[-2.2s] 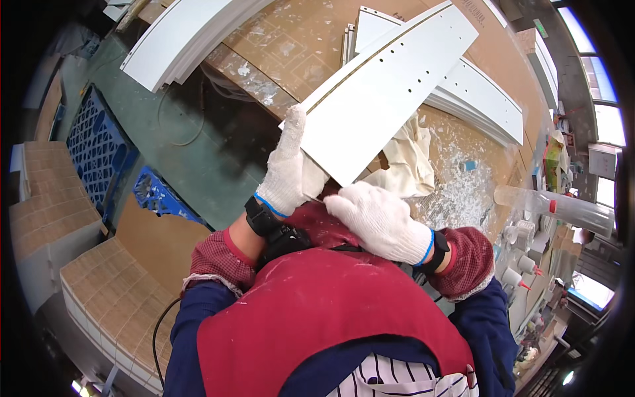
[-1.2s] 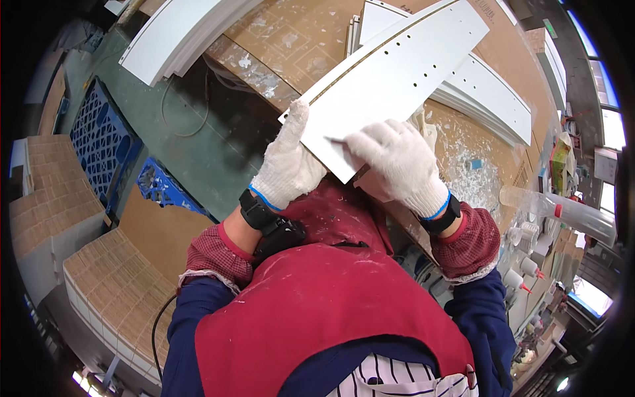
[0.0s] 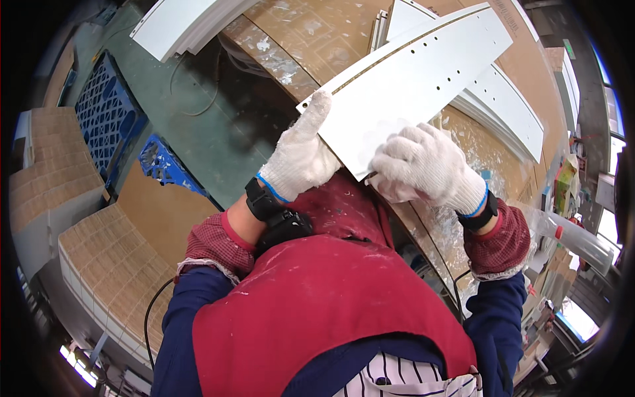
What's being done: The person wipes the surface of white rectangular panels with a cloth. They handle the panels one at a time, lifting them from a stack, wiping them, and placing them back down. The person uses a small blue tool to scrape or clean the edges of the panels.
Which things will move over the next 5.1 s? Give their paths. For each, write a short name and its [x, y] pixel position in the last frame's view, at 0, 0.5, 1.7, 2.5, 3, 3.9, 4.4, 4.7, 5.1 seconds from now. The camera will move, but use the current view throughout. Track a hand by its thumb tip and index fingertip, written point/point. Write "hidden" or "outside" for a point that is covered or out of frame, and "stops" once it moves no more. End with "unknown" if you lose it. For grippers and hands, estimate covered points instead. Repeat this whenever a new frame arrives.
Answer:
white grooved panel with holes: [407, 87] [407, 86] [411, 73] [399, 75] [427, 63] [395, 75] [387, 86] [386, 83] [378, 75]
flat metal scraper blade: [371, 176] [360, 163] [340, 110] [336, 78] [334, 60] [206, 209] [353, 161] [393, 150] hidden
left hand: [320, 89]/[358, 84] [318, 93]/[354, 87] [294, 80]/[352, 80] [300, 90]/[357, 91] [361, 157]/[369, 133] [322, 160]/[334, 144] [313, 155]/[324, 143] [321, 141]/[332, 129] [283, 160]/[290, 137]
right hand: [398, 180]/[383, 168] [395, 174]/[371, 155] [368, 123]/[354, 111] [401, 161]/[384, 151] [351, 79]/[346, 74] [405, 222]/[398, 207] [430, 296]/[420, 281] [439, 214]/[428, 189] [340, 143]/[329, 124]

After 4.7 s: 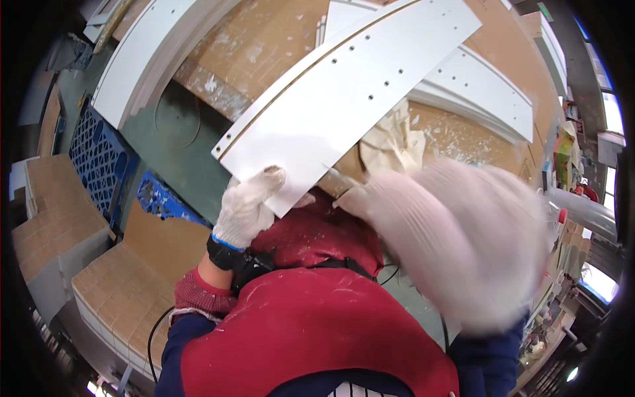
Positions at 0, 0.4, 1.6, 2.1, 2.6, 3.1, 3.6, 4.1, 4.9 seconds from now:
white grooved panel with holes: [342, 97] [338, 88] [333, 93] [330, 90] [344, 76] [349, 72] [349, 89] [351, 90] [307, 32]
flat metal scraper blade: [343, 179] hidden [475, 41] [262, 180] [359, 137] [288, 100] [481, 30] [495, 53] [518, 102]
left hand: [279, 173]/[293, 156] [245, 196]/[256, 169] [221, 200]/[230, 185] [175, 190]/[192, 171] [203, 166]/[193, 147] [212, 174]/[223, 157] [215, 192]/[218, 170] [207, 191]/[213, 169] [202, 176]/[205, 177]
right hand: [403, 243]/[388, 217] [299, 172]/[285, 155] [476, 45]/[480, 46] [291, 195]/[270, 181] [369, 147]/[378, 152] [320, 118]/[318, 108] [485, 36]/[485, 33] [411, 20]/[408, 20] [517, 107]/[514, 111]

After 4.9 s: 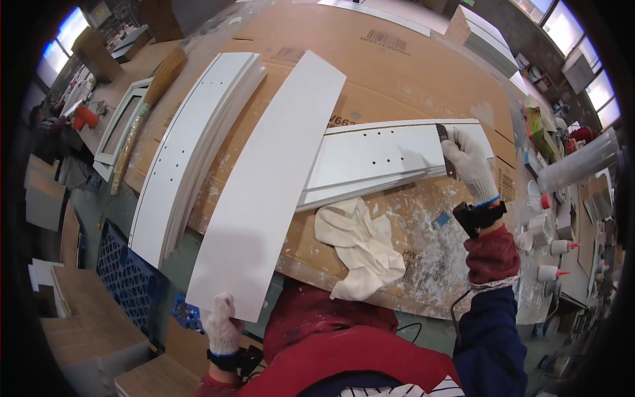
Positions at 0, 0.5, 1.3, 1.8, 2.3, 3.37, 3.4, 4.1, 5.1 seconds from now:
white grooved panel with holes: [264, 179] [285, 184] [319, 205] [320, 205] [315, 216] [302, 183] [300, 189] [271, 215] [289, 198]
flat metal scraper blade: [443, 139] [286, 257] [398, 75] [385, 85] [269, 151] hidden hidden [265, 232] [384, 274]
left hand: [228, 301]/[231, 300] [250, 307]/[264, 299] [252, 345]/[248, 337] [244, 334]/[237, 323] [239, 330]/[230, 316] [256, 298]/[254, 277] [258, 297]/[256, 276] [209, 287]/[243, 259] [252, 289]/[260, 281]
right hand: [444, 144]/[444, 149] [308, 258]/[297, 253] [403, 78]/[405, 74] [396, 90]/[393, 88] [298, 156]/[294, 152] [265, 214]/[259, 208] [255, 234]/[247, 227] [284, 233]/[287, 231] [450, 228]/[450, 225]

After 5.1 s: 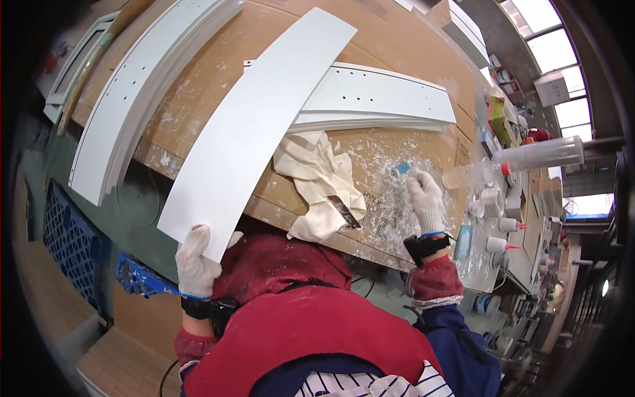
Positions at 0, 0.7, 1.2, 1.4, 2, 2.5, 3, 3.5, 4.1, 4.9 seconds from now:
white grooved panel with holes: [250, 124] [267, 109] [272, 113] [274, 118] [275, 120] [275, 122] [275, 123] [278, 122] [238, 116] [243, 101]
small blue tool: [402, 169] [395, 168] [390, 56] [378, 38] [376, 43] [375, 44] [370, 43] [332, 50] [263, 73] hidden
left hand: [201, 227]/[210, 219] [192, 251]/[201, 241] [183, 252]/[187, 242] [176, 256]/[183, 247] [182, 264]/[182, 250] [186, 264]/[187, 247] [185, 264]/[188, 249] [183, 256]/[187, 243] [219, 217]/[220, 196] [236, 191]/[231, 173]
right hand: [410, 178]/[410, 177] [392, 173]/[404, 170] [395, 59]/[396, 58] [385, 37]/[387, 37] [382, 42]/[387, 38] [380, 43]/[384, 36] [374, 46]/[377, 41] [329, 9]/[329, 1] [270, 78]/[257, 59] [171, 199]/[153, 202]

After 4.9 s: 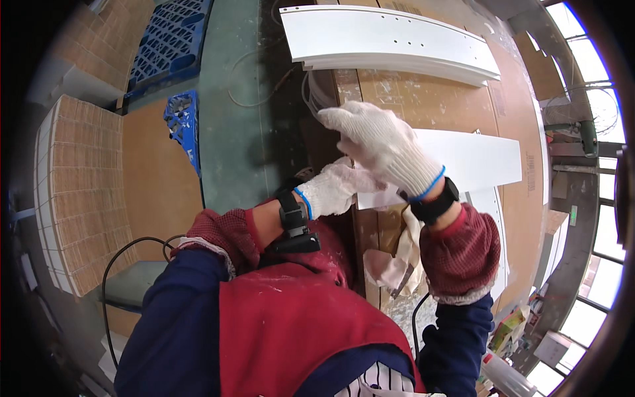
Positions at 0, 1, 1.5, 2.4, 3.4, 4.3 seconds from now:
white grooved panel with holes: [456, 162] [440, 165] [450, 164] [453, 168] [453, 102] [407, 32]
small blue tool: hidden [443, 194] [390, 158] [475, 220] [447, 248] [445, 239]
left hand: [378, 192]/[386, 178] [300, 187]/[307, 177] [349, 193]/[359, 182] [340, 186]/[373, 165] [336, 67]/[343, 64] outside
right hand: [347, 140]/[334, 123] [441, 199]/[449, 174] [379, 159]/[386, 143] [487, 226]/[483, 217] [458, 254]/[457, 245] [456, 245]/[454, 238]

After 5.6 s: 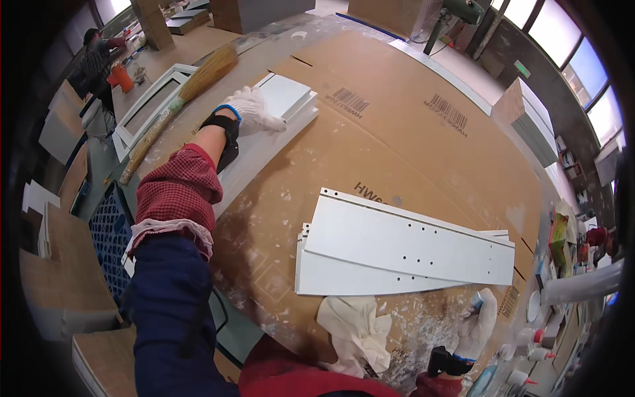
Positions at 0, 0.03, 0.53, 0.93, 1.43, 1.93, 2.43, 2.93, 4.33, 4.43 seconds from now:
white grooved panel with holes: [243, 124] [243, 123] [195, 173] stops
white grooved panel with holes: [417, 244] [417, 244] [417, 244] [418, 243] [402, 253] [365, 294] [345, 274] [350, 270] [333, 288] [323, 280]
flat metal scraper blade: [370, 371] [370, 371] [370, 371] [370, 371] [370, 371] [370, 371] [370, 371] [370, 371] [375, 313] [371, 299]
small blue tool: [476, 301] [477, 301] [488, 287] [514, 258] [505, 260] [492, 249] [455, 309] [443, 317] [438, 336] [438, 336]
left hand: [276, 131]/[253, 100] [276, 130]/[255, 99] [313, 180]/[304, 154] [335, 216]/[323, 202] [303, 228]/[302, 206] [234, 297]/[243, 292] [217, 313]/[224, 301] [230, 319]/[244, 310] [245, 341]/[259, 333] [234, 341]/[246, 334]
right hand: [491, 294]/[484, 289] [492, 295]/[484, 290] [505, 281]/[497, 277] [525, 250]/[520, 252] [516, 256]/[512, 253] [506, 249]/[499, 244] [458, 316]/[460, 306] [446, 319]/[461, 306] [385, 319]/[387, 302] [387, 303]/[386, 288]

